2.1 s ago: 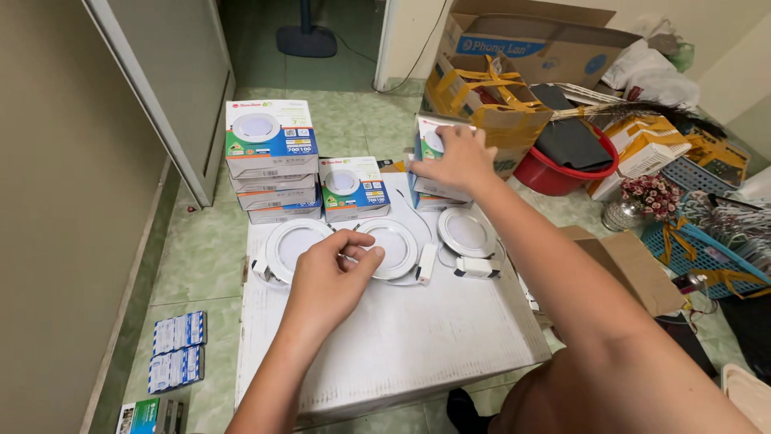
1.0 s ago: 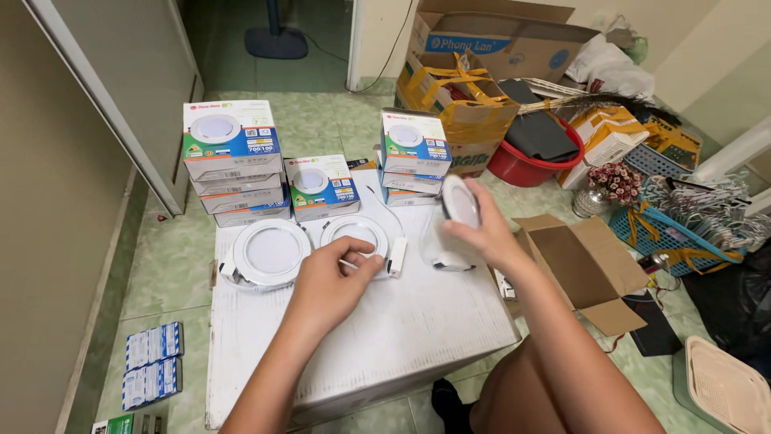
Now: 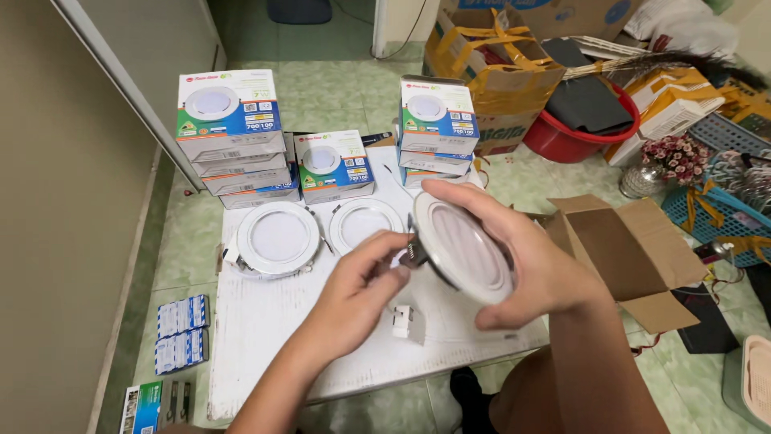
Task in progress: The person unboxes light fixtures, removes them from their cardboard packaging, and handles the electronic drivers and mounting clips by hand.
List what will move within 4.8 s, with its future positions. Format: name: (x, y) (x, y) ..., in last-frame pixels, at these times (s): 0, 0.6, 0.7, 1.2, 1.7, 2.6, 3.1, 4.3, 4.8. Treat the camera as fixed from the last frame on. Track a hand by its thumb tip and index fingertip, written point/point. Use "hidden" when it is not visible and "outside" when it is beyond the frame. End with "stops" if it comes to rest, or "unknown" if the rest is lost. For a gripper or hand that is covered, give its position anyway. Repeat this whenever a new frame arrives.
round white LED downlight: (460, 247) (411, 239) (410, 240) (422, 245) (426, 248) (420, 235) (426, 233) (416, 256) (430, 261)
small white LED driver with cable: (402, 321) (414, 329) hidden hidden hidden (385, 321) (396, 332) hidden hidden
left hand: (404, 272)/(419, 248) (388, 267)/(387, 216) (398, 291)/(387, 210) (390, 314)/(381, 217) (399, 327)/(385, 222) (394, 263)/(374, 238) (393, 259)/(382, 245) (377, 260)/(387, 233) (377, 255)/(388, 223)
right hand: (468, 325)/(433, 188) (409, 315)/(450, 177) (407, 315)/(441, 189) (412, 328)/(471, 198) (422, 332)/(467, 200) (438, 278)/(427, 202) (461, 282)/(442, 203) (400, 299)/(448, 219) (426, 300)/(466, 214)

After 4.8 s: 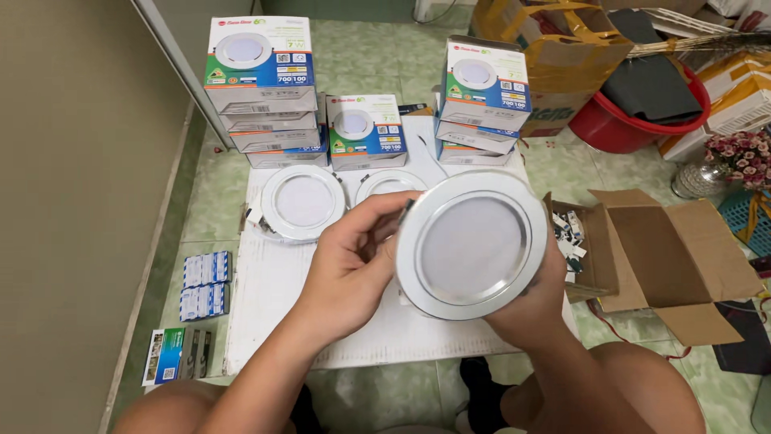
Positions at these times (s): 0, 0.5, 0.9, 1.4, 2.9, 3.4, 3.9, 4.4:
round white LED downlight: (471, 246) (479, 233) (469, 208) (445, 215) (459, 205) (442, 203) (451, 206) (456, 216)
small white LED driver with cable: hidden (404, 299) (423, 322) (392, 331) (431, 298) (415, 296) (399, 287) (399, 291)
left hand: (410, 233)/(425, 199) (427, 249)/(422, 216) (425, 235)/(403, 179) (409, 209)/(399, 184) (430, 228)/(426, 215) (394, 207)/(404, 211) (384, 198)/(397, 203) (398, 208)/(405, 209)
right hand: (456, 286)/(512, 197) (479, 266)/(484, 201) (538, 212)/(448, 219) (501, 207)/(461, 227) (499, 187)/(462, 194) (487, 210)/(454, 214) (497, 219)/(463, 235) (459, 271)/(462, 258)

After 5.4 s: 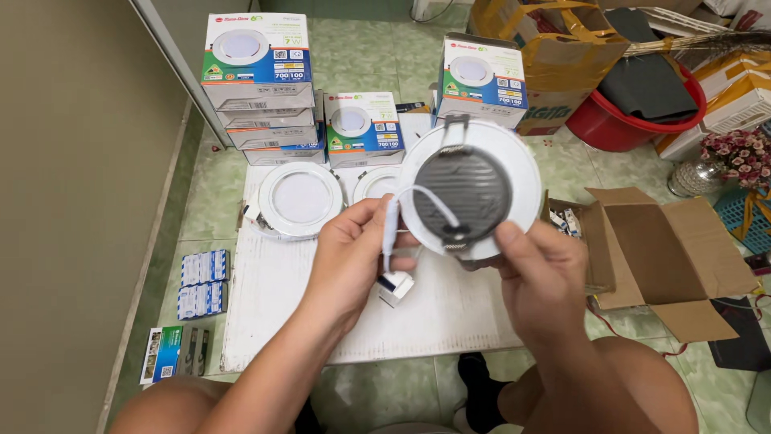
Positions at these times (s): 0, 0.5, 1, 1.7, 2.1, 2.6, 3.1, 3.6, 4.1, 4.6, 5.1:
round white LED downlight: (470, 189) (544, 155) (487, 267) (488, 287) (489, 305) stops
small white LED driver with cable: (394, 286) (456, 286) (454, 294) (474, 309) (476, 265) (473, 265) (482, 259) (486, 266) (488, 260) (489, 268) (508, 276)
left hand: (391, 203)/(409, 212) (488, 309)/(466, 291) (475, 303)/(481, 266) (466, 318)/(488, 276) (463, 282)/(469, 239) (470, 269)/(482, 233) (472, 262)/(470, 236) (457, 266)/(469, 239) (437, 248)/(449, 232) (482, 287)/(473, 239) (508, 312)/(491, 243)
right hand: (501, 230)/(476, 227) (574, 185)/(553, 174) (504, 278)/(491, 263) (489, 278)/(486, 267) (507, 249)/(500, 224) (470, 312)/(483, 232) (476, 295)/(485, 238) (483, 290)/(473, 243) (503, 274)/(477, 240) (503, 271)/(468, 236) (511, 254)/(502, 276)

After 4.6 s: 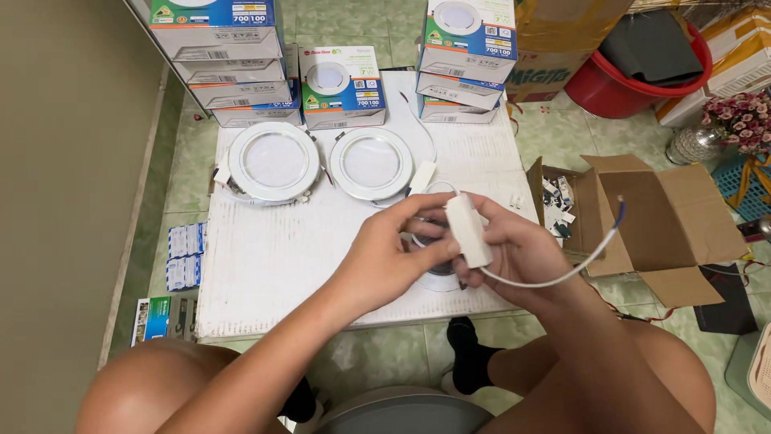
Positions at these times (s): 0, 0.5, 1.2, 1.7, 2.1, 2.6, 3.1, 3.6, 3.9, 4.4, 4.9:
small white LED driver with cable: (469, 230) (486, 237) (473, 229) (463, 234) (450, 238) (442, 232) (459, 220) (456, 216) (462, 213) (452, 209) (448, 215)
left hand: (458, 248)/(452, 199) (482, 273)/(468, 202) (450, 224)/(438, 211) (435, 214)/(454, 203) (426, 216)/(447, 192) (423, 200)/(408, 203) (431, 201)/(434, 221) (440, 212)/(433, 183) (445, 223)/(431, 188) (440, 229)/(433, 191) (437, 238)/(427, 186)
right hand: (483, 234)/(450, 199) (491, 216)/(481, 238) (465, 234)/(449, 189) (451, 261)/(461, 196) (434, 275)/(454, 209) (469, 249)/(460, 190) (463, 240)/(460, 208) (478, 241)/(459, 193) (480, 236)/(477, 191) (477, 226)/(469, 192) (471, 223)/(459, 200)

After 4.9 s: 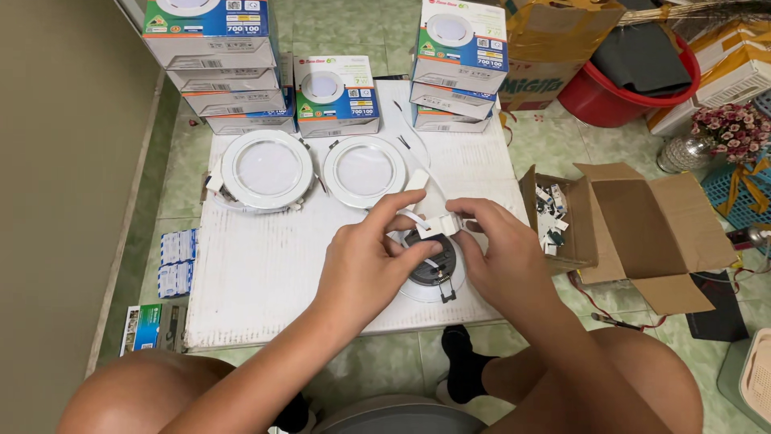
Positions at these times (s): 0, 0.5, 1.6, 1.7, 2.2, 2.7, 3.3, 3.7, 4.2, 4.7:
round white LED downlight: (430, 263) (430, 263) (430, 263) (430, 263) (421, 262) (429, 261) (431, 259) (428, 265) (428, 265) (426, 292)
small white LED driver with cable: (440, 225) (458, 227) (465, 297) (468, 290) (467, 264) (467, 240) (458, 225) (451, 234) hidden hidden
left hand: (428, 248)/(418, 197) (438, 234)/(425, 189) (410, 305)/(411, 273) (417, 298)/(412, 276) (418, 288)/(417, 272) (408, 280)/(403, 255) (403, 265)/(394, 244) (400, 271)/(394, 265) (405, 257)/(402, 255) (387, 241)/(389, 228)
right hand: (463, 233)/(451, 210) (462, 244)/(461, 205) (483, 293)/(460, 285) (491, 281)/(458, 281) (477, 258)/(448, 259) (469, 255)/(457, 211) (411, 275)/(455, 206) (436, 297)/(440, 210) (405, 306)/(426, 210) (433, 327)/(423, 222)

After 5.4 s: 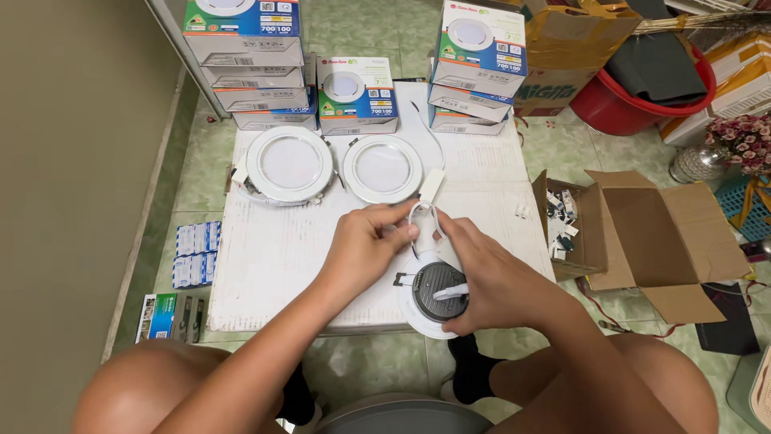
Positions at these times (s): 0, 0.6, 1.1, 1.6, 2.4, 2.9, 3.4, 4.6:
round white LED downlight: (440, 293) (440, 294) (441, 294) (440, 295) (439, 290) (445, 261) (424, 255) (428, 243)
left hand: (415, 227)/(416, 205) (418, 253)/(413, 215) (412, 270)/(420, 216) (414, 259)/(424, 236) (405, 303)/(386, 305) (420, 288)/(396, 276) (438, 260)/(408, 208) (414, 225)/(394, 215)
right hand: (452, 337)/(435, 213) (452, 337)/(430, 217) (452, 336)/(429, 222) (451, 335)/(429, 224) (447, 331)/(428, 223) (443, 299)/(453, 190) (476, 249)/(481, 185) (460, 239)/(464, 200)

